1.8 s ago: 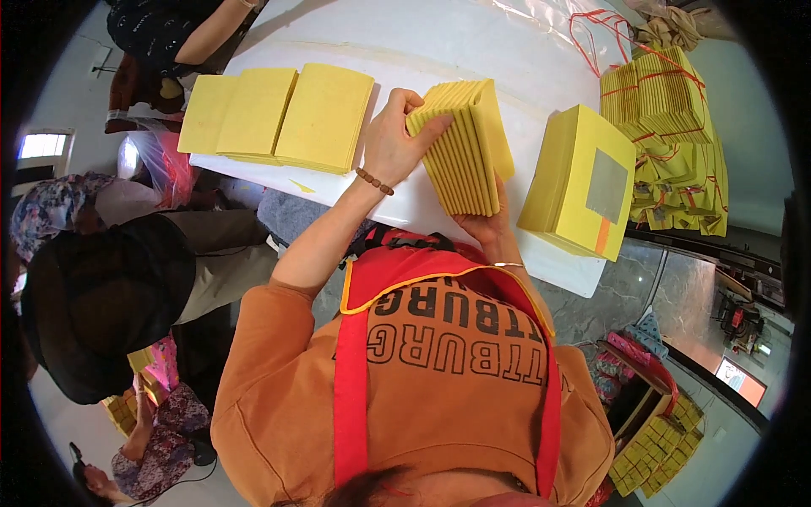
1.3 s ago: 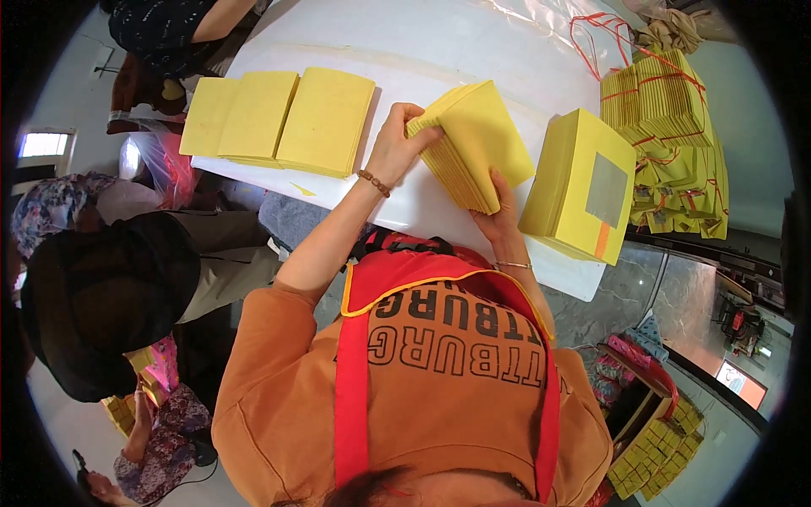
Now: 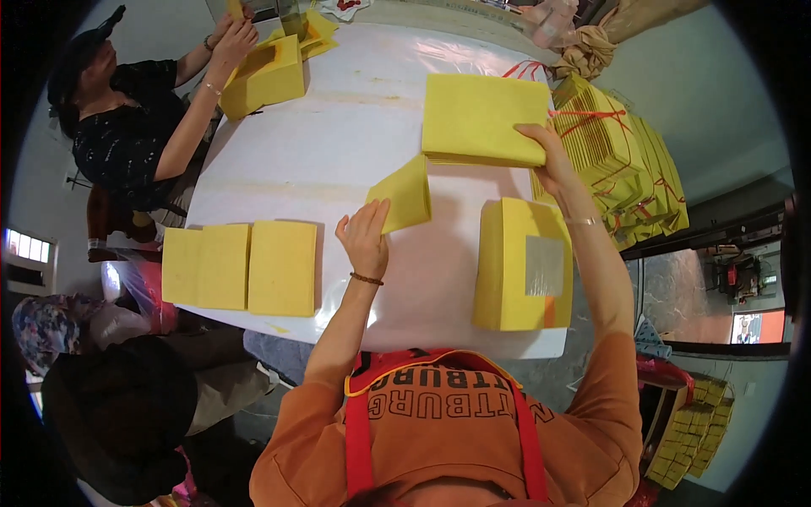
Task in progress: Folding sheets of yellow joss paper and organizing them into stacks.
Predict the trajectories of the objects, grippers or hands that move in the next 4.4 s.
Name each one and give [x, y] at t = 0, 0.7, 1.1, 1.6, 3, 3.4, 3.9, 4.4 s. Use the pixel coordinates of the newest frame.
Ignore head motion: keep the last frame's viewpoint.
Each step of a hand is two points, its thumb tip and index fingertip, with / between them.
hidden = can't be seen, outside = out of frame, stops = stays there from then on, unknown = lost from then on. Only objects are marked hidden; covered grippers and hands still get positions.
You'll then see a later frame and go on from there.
thick stack of folded yellow joss paper: [485, 119] [443, 113] [457, 120] [448, 116] [439, 118] [443, 113] [442, 132] [442, 132]
folded yellow joss paper piece: [403, 196] [411, 240] stops
left hand: [373, 227]/[381, 203] [392, 97]/[379, 115] [436, 110]/[422, 111] [427, 105]/[412, 102] [416, 110]/[404, 108] [420, 105]/[402, 104] [376, 146]/[360, 135] [395, 263]/[418, 244]
right hand: [520, 126]/[511, 121] [470, 108]/[456, 114] [485, 109]/[475, 119] [472, 105]/[464, 116] [468, 106]/[468, 113] [465, 113]/[485, 104] [488, 117]/[516, 95] [521, 184]/[515, 165]

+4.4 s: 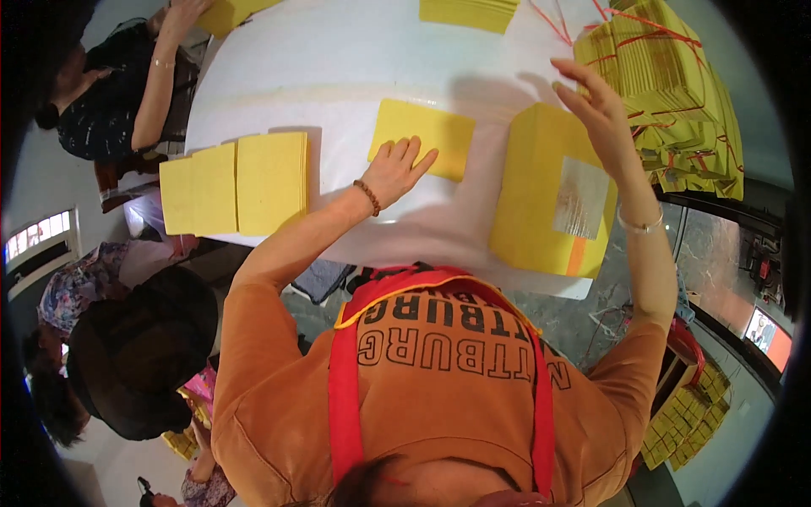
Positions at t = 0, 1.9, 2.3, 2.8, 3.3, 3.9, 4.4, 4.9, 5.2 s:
folded yellow joss paper piece: [422, 138] [446, 48] stops
yellow joss paper sheet with silver foil: [568, 193] [568, 193] [564, 191] [563, 183] [567, 178] [567, 212] [565, 204] [556, 190] [554, 189]
left hand: [405, 168]/[432, 147] [546, 232]/[563, 218] [542, 261]/[554, 248] [545, 243]/[537, 235] [546, 236]/[541, 221] [514, 228]/[545, 221] [531, 206]/[512, 210] [529, 184]/[521, 183] [529, 187]/[514, 173]
right hand: [560, 90]/[553, 66] [595, 221]/[594, 213] [595, 214]/[583, 209] [597, 210]/[583, 200] [577, 230]/[583, 212] [589, 249]/[593, 239] [591, 231]/[593, 215] [591, 212]/[598, 194] [589, 209]/[596, 192]

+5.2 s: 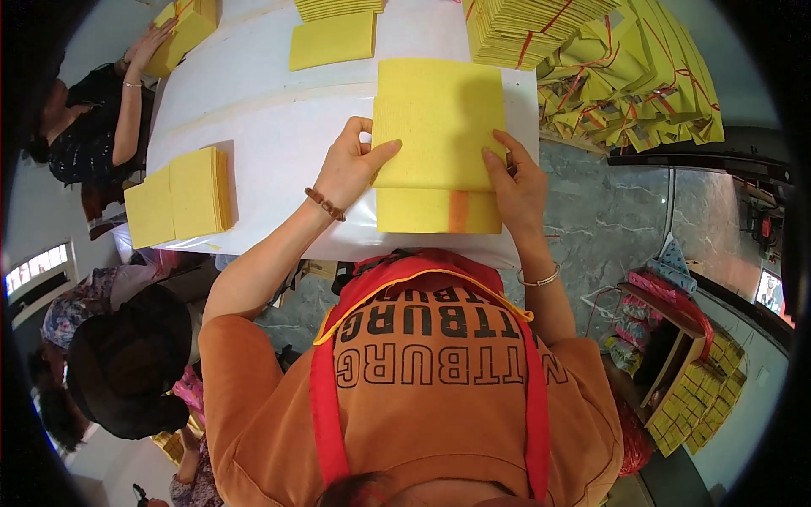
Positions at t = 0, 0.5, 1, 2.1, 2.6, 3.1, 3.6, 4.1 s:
yellow joss paper sheet with silver foil: [438, 143] [436, 146] [436, 143] [375, 44] [338, 46] [340, 46] [334, 40] [329, 42]
left hand: [397, 145]/[388, 137] [451, 168]/[461, 129] [431, 162]/[438, 120] [333, 73]/[355, 30] [333, 64]/[349, 36] [356, 67]/[351, 38] [367, 61]/[364, 36] [420, 217]/[418, 204]
right hand: [487, 156]/[496, 136] [483, 154]/[494, 136] [421, 179]/[433, 127] [531, 164]/[542, 122] [473, 188]/[477, 155] [471, 191]/[473, 161] [472, 198]/[479, 177] [499, 167]/[482, 176]

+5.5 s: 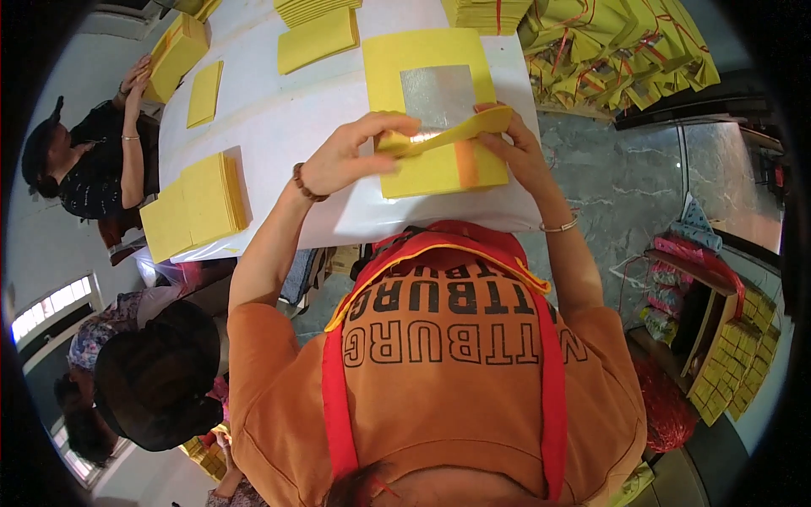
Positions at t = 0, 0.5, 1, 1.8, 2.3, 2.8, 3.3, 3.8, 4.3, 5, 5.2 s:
yellow joss paper sheet with silver foil: [433, 91] [441, 142] [437, 115] [438, 121] [430, 123] [438, 121] [439, 122] [317, 30] [327, 45] [311, 43] [316, 39]
left hand: [398, 162]/[412, 131] [382, 177]/[405, 158] [389, 135]/[394, 138] [393, 113]/[367, 58] [456, 149]/[457, 100] [432, 141]/[424, 94] [448, 153]/[452, 121] [304, 45]/[312, 13] [336, 62]/[337, 36] [334, 51]/[333, 31] [413, 139]/[421, 110]
right hand: [482, 142]/[474, 117] [491, 165]/[482, 151] [482, 126]/[480, 112] [482, 131]/[486, 104] [464, 125]/[477, 84] [431, 159]/[431, 109] [471, 124]/[470, 62] [460, 130]/[468, 72] [455, 141]/[451, 104] [463, 156]/[459, 131] [463, 152]/[463, 131]

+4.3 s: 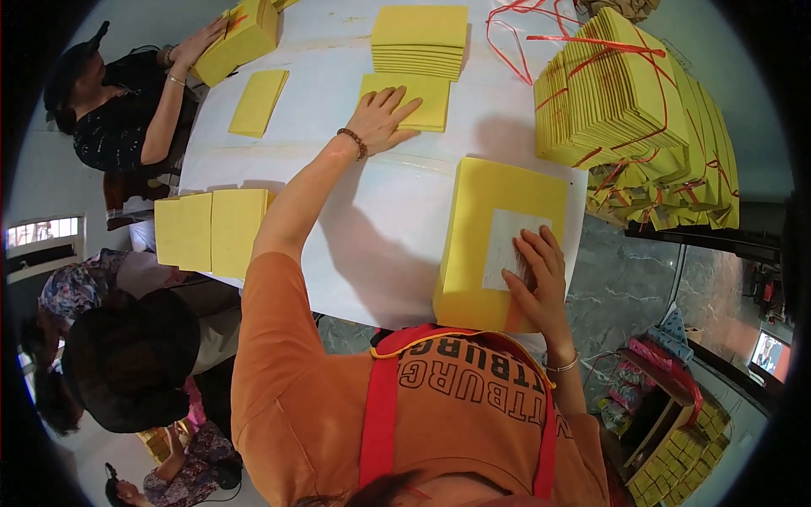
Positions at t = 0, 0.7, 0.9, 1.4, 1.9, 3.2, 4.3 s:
yellow joss paper sheet with silver foil: [507, 245] [507, 245] [507, 245] [510, 243] [509, 239] [503, 288] [507, 260]
left hand: [410, 128]/[420, 100] [419, 125]/[426, 102] [477, 268]/[494, 246] [476, 311]/[485, 298] [476, 298]/[472, 293] [443, 307]/[463, 298] [501, 281]/[518, 248]
right hand: [508, 276]/[518, 242] [509, 289]/[516, 268] [511, 285]/[518, 268] [549, 274]/[537, 255] [550, 269]/[539, 249] [526, 318]/[527, 311] [534, 270]/[547, 245]

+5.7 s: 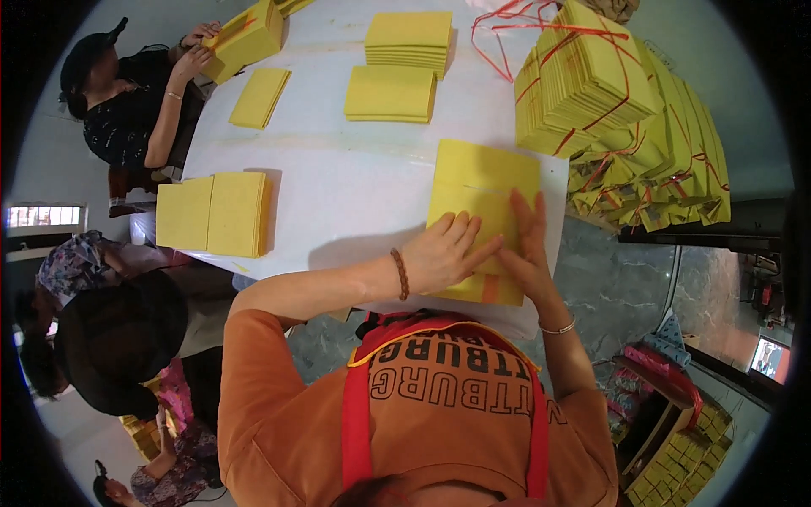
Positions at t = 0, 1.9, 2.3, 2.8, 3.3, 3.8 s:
yellow joss paper sheet with silver foil: [482, 229] [392, 93] [403, 113] stops
left hand: [470, 278]/[497, 238] [393, 116]/[402, 107] [455, 211]/[464, 192] [465, 289]/[465, 279] [463, 292]/[470, 283] [462, 269]/[458, 270]
right hand: [488, 249]/[507, 197] [494, 253]/[494, 238] [495, 249]/[498, 241] [522, 238]/[512, 226] [526, 238]/[511, 229] [550, 233]/[518, 223]

